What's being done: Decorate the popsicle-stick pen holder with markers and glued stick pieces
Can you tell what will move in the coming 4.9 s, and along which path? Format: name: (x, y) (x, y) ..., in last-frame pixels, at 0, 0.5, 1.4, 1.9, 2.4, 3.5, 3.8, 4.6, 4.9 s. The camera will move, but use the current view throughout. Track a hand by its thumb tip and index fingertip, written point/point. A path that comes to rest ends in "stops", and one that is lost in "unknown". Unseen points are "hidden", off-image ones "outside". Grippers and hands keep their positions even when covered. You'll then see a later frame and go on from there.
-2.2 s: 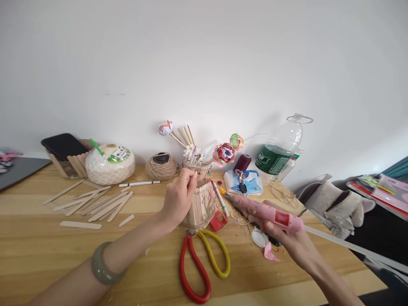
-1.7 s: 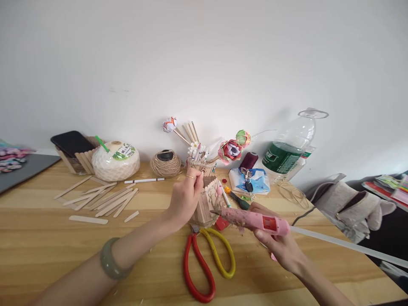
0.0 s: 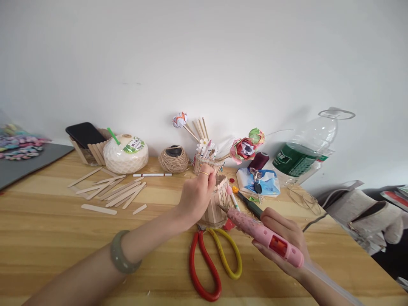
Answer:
popsicle-stick pen holder: (215, 204) (215, 204) (215, 204) (215, 204) (215, 204) (174, 206) stops
pink hot glue gun: (268, 237) (267, 242) (278, 244) (324, 228) hidden (302, 225) stops
small cut wooden stick piece: hidden hidden hidden (196, 165) (183, 179) (159, 205) stops
left hand: (211, 173)/(214, 178) (211, 173)/(214, 177) (207, 170)/(209, 175) (196, 168)/(195, 171) (182, 181)/(181, 185) (156, 202)/(157, 212) (156, 203)/(155, 213) stops
right hand: (252, 238)/(261, 241) (252, 242)/(260, 242) (263, 248)/(261, 231) (321, 235)/(327, 232) unknown

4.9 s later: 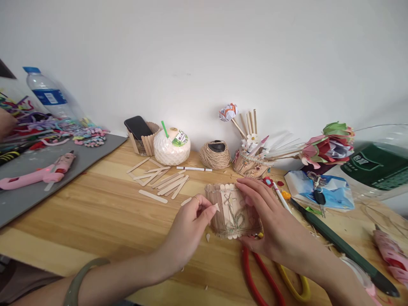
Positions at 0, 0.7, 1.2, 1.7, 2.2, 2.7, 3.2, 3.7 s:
popsicle-stick pen holder: (231, 210) (231, 210) (231, 211) (231, 210) (230, 210) (216, 191) stops
pink hot glue gun: (394, 258) (394, 258) (394, 258) (394, 258) (394, 258) (394, 258) (394, 258) outside
small cut wooden stick piece: (217, 207) (217, 207) (217, 207) (218, 208) (226, 211) hidden hidden hidden
left hand: (216, 205)/(212, 216) (213, 210)/(214, 211) (214, 208)/(216, 211) (214, 207)/(216, 211) (209, 215)/(210, 190) (211, 211)/(222, 187) (283, 255)/(328, 248) outside
right hand: (246, 226)/(233, 187) (245, 225)/(233, 187) (245, 226)/(233, 187) (246, 226)/(234, 187) (248, 228)/(243, 184) (281, 239)/(278, 215) outside outside

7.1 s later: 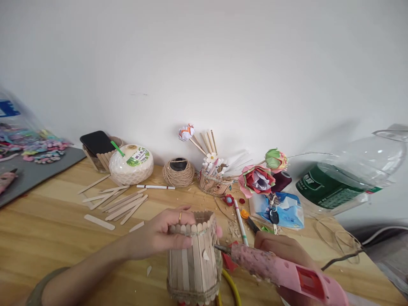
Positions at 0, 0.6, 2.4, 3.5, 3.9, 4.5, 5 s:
popsicle-stick pen holder: (194, 259) (198, 259) (187, 222) (180, 223) (183, 228) (179, 219) (178, 219)
pink hot glue gun: (287, 274) (285, 279) (278, 286) (314, 287) (331, 287) stops
small cut wooden stick piece: (205, 255) (210, 255) (190, 217) (183, 216) (186, 222) (184, 230) (185, 230)
left hand: (198, 244)/(209, 242) (203, 241)/(208, 244) (178, 220)/(183, 210) (170, 218)/(171, 212) (174, 226)/(176, 217) (171, 236)/(175, 238) (173, 236)/(177, 237)
right hand: (264, 271)/(269, 281) (264, 279)/(266, 284) (276, 278)/(275, 281) unknown

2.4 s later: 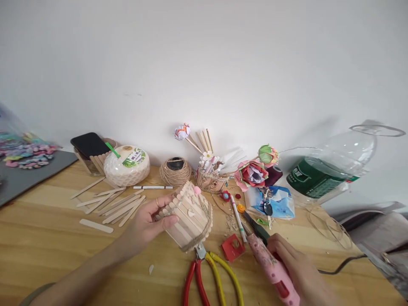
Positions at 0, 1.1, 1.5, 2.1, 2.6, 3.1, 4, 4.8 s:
pink hot glue gun: (274, 270) (306, 266) (319, 265) stops
small cut wooden stick piece: (191, 213) (183, 213) (187, 218) (186, 225) stops
left hand: (179, 216)/(183, 207) (171, 215)/(171, 210) (176, 222)/(176, 214) (174, 232)/(177, 234) (175, 232)/(179, 233) (176, 230)/(179, 234) (176, 232)/(179, 231) (176, 232)/(180, 231)

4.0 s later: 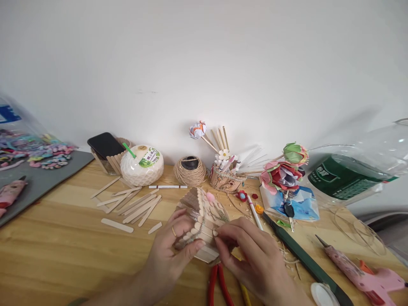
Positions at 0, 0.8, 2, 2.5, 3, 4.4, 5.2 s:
popsicle-stick pen holder: (204, 221) (205, 223) (208, 231) (212, 224) (210, 223) stops
small cut wooden stick piece: (215, 232) (217, 232) (214, 233) (208, 230) (205, 238) hidden hidden
left hand: (201, 238)/(205, 237) (202, 239)/(206, 237) (198, 238)/(204, 227) (202, 236)/(206, 224) (202, 231)/(209, 219) stops
right hand: (221, 236)/(216, 237) (223, 234)/(218, 241) (237, 237)/(230, 228) (219, 241)/(230, 197) (215, 239)/(220, 202) (212, 237)/(216, 202) (210, 235)/(214, 201)

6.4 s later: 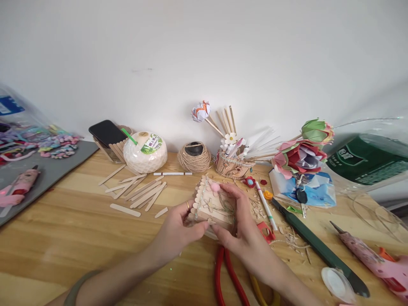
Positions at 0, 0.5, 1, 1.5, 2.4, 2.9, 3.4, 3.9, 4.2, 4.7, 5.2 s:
popsicle-stick pen holder: (214, 207) (213, 207) (213, 207) (213, 206) (213, 207) (190, 180) (191, 181) (197, 185) (202, 195) (204, 204) (204, 200)
small cut wooden stick piece: (210, 222) (212, 220) (210, 218) (211, 218) (211, 219) (189, 183) (192, 188) (196, 194) (201, 201) (203, 207) (204, 209)
small pointed wooden stick piece: (180, 252) (180, 252) (180, 252) (180, 252) (180, 252) (180, 252) (190, 248) (207, 242) (218, 221) (225, 201) (209, 206)
left hand: (213, 223)/(214, 208) (215, 226)/(215, 205) (213, 221)/(216, 213) (214, 222)/(215, 216) (213, 222)/(216, 215) (192, 191)/(192, 178) (195, 196)/(195, 184) (199, 203)/(200, 189) (202, 211)/(203, 197) (205, 221)/(205, 207) (205, 219)/(204, 208)
right hand: (217, 224)/(222, 187) (218, 220)/(221, 187) (218, 218)/(220, 186) (219, 219)/(221, 186) (218, 218)/(220, 187) (201, 243)/(194, 247) (186, 249)/(181, 259) (202, 233)/(201, 238) (219, 217)/(217, 211) (228, 202)/(224, 203) (215, 204)/(209, 207)

